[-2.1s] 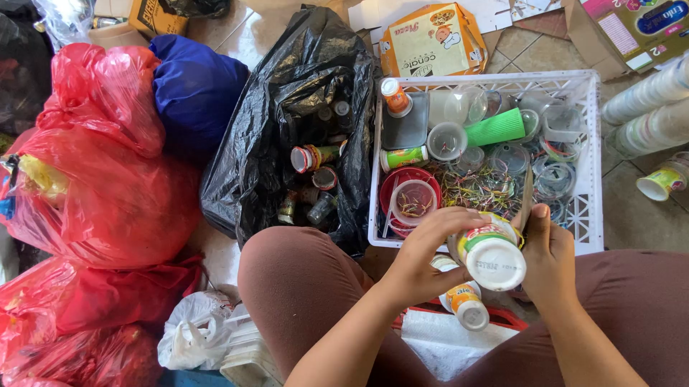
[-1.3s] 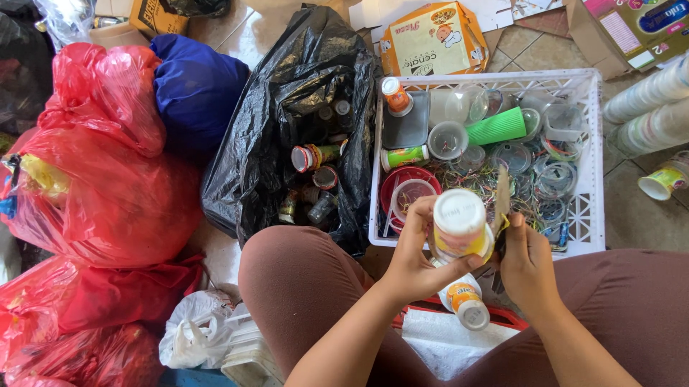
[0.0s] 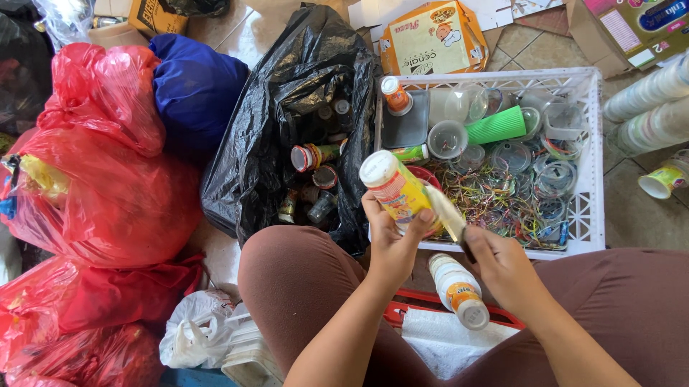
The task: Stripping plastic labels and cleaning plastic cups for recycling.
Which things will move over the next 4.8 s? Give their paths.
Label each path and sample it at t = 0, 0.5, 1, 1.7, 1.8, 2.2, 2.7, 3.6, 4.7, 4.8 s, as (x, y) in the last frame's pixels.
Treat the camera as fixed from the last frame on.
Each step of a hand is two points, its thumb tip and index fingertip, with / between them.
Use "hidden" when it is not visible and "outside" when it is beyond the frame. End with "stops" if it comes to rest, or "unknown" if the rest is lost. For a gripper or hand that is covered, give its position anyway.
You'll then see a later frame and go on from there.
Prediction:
yellow and green Teh Gelas plastic cup: (401, 193) (392, 188) (385, 183) (387, 185) (384, 185) (388, 184) (403, 192) (378, 174) (403, 204) (400, 202)
knife with dark handle: (456, 226) (461, 221) (460, 227) (462, 229) (460, 233) (458, 242) (460, 251) (445, 241) (465, 228) (465, 226)
left hand: (423, 212)/(389, 187) (410, 213)/(385, 182) (413, 213)/(365, 167) (420, 222)/(375, 169) (413, 222)/(369, 167) (394, 216)/(373, 166) (393, 227)/(397, 178) (381, 202)/(385, 175) (419, 234)/(396, 181) (417, 232)/(394, 179)
right hand: (467, 231)/(469, 269) (471, 224)/(471, 265) (474, 229)/(472, 258) (478, 231)/(469, 252) (477, 234)/(470, 255) (476, 241)/(465, 256) (479, 248)/(482, 263) (464, 243)/(462, 264) (482, 229)/(476, 234) (483, 228)/(475, 237)

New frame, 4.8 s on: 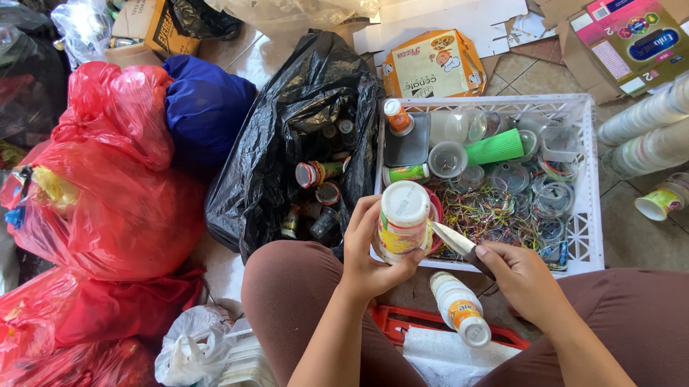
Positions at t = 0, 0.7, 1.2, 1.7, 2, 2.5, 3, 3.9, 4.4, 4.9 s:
yellow and green Teh Gelas plastic cup: (404, 223) (402, 219) (387, 201) (389, 202) (392, 202) (395, 203) (413, 215) (392, 197) stops
knife with dark handle: (465, 248) (464, 249) (465, 250) (464, 253) (462, 256) (468, 258) (472, 264) (459, 256) (454, 247) (455, 246)
left hand: (420, 253)/(398, 201) (420, 255)/(402, 203) (404, 237)/(389, 195) (403, 238)/(392, 193) (401, 236)/(395, 193) (397, 236)/(397, 200) (406, 239)/(414, 217) (393, 222)/(398, 197) (397, 217)/(397, 192) (399, 218)/(394, 193)
right hand: (484, 251)/(475, 260) (484, 250)/(475, 264) (484, 252)/(478, 264) (483, 254)/(478, 268) (482, 259)/(484, 280) (486, 260)/(483, 259) (493, 266)/(496, 267) (475, 257)/(478, 279) (471, 250)/(466, 271) (472, 251)/(464, 269)

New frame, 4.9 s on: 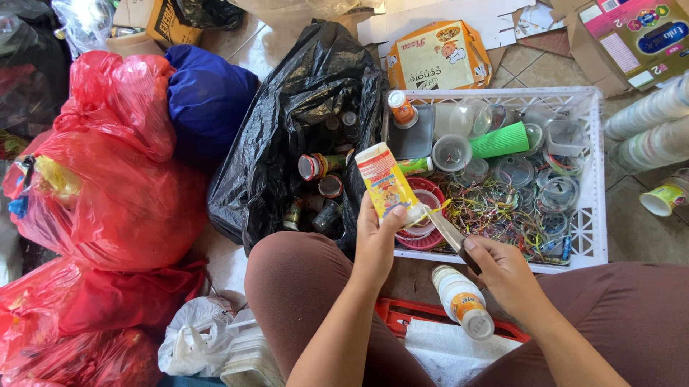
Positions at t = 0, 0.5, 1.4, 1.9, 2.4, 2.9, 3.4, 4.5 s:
yellow and green Teh Gelas plastic cup: (389, 186) (411, 198) (456, 234) (449, 227) (435, 218) (433, 204) stops
knife with dark handle: (454, 239) (464, 224) (491, 263) (489, 264) (487, 242) (486, 226) (484, 237) (484, 239)
left hand: (398, 211)/(393, 185) (433, 220)/(410, 187) (473, 270)/(445, 212) (472, 260)/(435, 207) (458, 249)/(422, 202) (430, 230)/(426, 197) (431, 228)/(432, 197) (442, 233)/(424, 194)
right hand: (472, 244)/(463, 262) (476, 232)/(468, 255) (508, 225)/(486, 253) (496, 223)/(475, 260) (509, 218)/(482, 247) (489, 238)/(491, 224) (488, 240)/(484, 192) (486, 238)/(480, 194)

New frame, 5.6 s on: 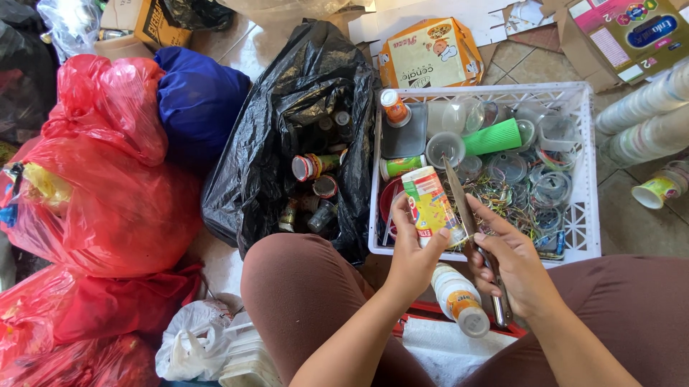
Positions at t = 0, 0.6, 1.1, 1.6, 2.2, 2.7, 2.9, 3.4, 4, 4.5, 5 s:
yellow and green Teh Gelas plastic cup: (432, 207) (415, 203) (423, 205) (436, 217) (427, 211) (426, 212) (428, 214) (431, 216) (424, 214) (438, 195) (465, 215)
knife with dark handle: (475, 239) (468, 244) (472, 247) (480, 244) (472, 247) (469, 248) (470, 248) (474, 245) (469, 249) (489, 235) (529, 236)
left hand: (442, 236)/(413, 191) (431, 225)/(396, 189) (425, 234)/(397, 194) (443, 245)/(410, 198) (428, 243)/(397, 192) (427, 243)/(397, 191) (428, 243)/(398, 193) (433, 246)/(400, 195) (430, 244)/(388, 195) (446, 226)/(402, 175) (448, 214)/(467, 195)
right hand: (478, 239)/(470, 196) (470, 245)/(462, 200) (482, 249)/(465, 206) (487, 248)/(473, 200) (479, 252)/(466, 205) (477, 254)/(463, 207) (478, 252)/(465, 206) (477, 249)/(468, 203) (475, 251)/(462, 209) (493, 238)/(486, 186) (558, 233)/(533, 220)

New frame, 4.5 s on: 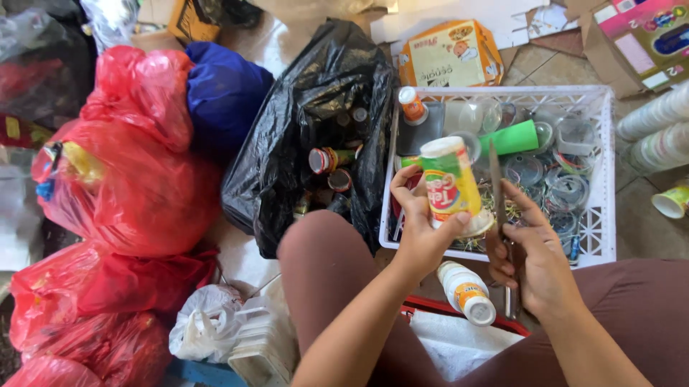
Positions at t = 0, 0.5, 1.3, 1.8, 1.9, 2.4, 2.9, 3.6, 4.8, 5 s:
yellow and green Teh Gelas plastic cup: (452, 186) (478, 210) (508, 233) (492, 222) (491, 222) (493, 220) (490, 219) (500, 227) (510, 260) (510, 259)
knife with dark handle: (502, 228) (542, 233) (526, 269) (505, 254) (505, 255) (506, 253) (513, 246) (522, 244) (538, 253) (534, 252)
left hand: (459, 217)/(417, 166) (461, 207)/(481, 189) (488, 246)/(491, 190) (465, 226)/(484, 194) (464, 227)/(478, 190) (471, 231)/(479, 185) (473, 230)/(470, 176) (487, 240)/(475, 183) (521, 292)/(489, 236) (521, 290)/(489, 235)
right hand: (506, 232)/(501, 180) (572, 230)/(547, 217) (557, 265)/(545, 306) (532, 253)/(540, 292) (531, 250)/(539, 293) (537, 245)/(539, 294) (529, 243)/(530, 286) (536, 239)/(539, 288) (550, 240)/(538, 284) (548, 236)/(538, 283)

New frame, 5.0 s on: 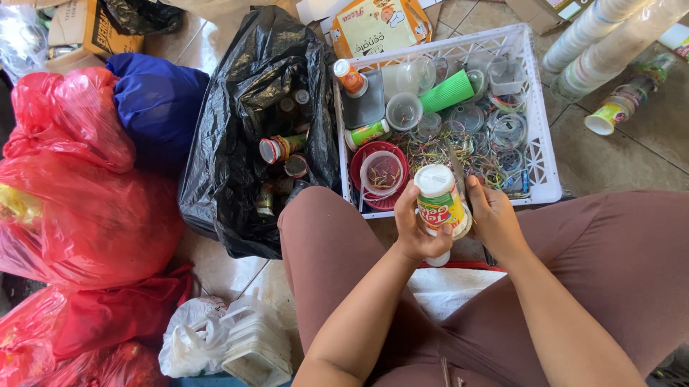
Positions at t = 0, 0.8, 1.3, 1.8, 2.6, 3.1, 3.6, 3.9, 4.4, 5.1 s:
yellow and green Teh Gelas plastic cup: (440, 202) (407, 183) (425, 196) (410, 185) (386, 171) (406, 160) (435, 176) (432, 175) (428, 175) (415, 177)
knife with dark handle: (463, 191) (462, 192) (457, 192) (450, 193) (439, 194) (458, 202) (469, 195) (468, 195) (466, 193) (460, 196)
left hand: (456, 228)/(418, 184) (422, 204)/(374, 169) (441, 223)/(398, 182) (422, 207)/(370, 171) (396, 183)/(347, 168) (409, 178)/(361, 150) (440, 196)/(400, 153) (442, 196)/(396, 155) (442, 194)/(389, 160) (432, 190)/(378, 167)
right hand: (472, 174)/(471, 219) (468, 174)/(468, 219) (463, 181)/(466, 223) (458, 185)/(465, 230) (449, 191)/(462, 229) (459, 184)/(467, 223) (476, 172)/(476, 214) (472, 172)/(472, 216) (472, 171)/(472, 217) (460, 182)/(469, 226)

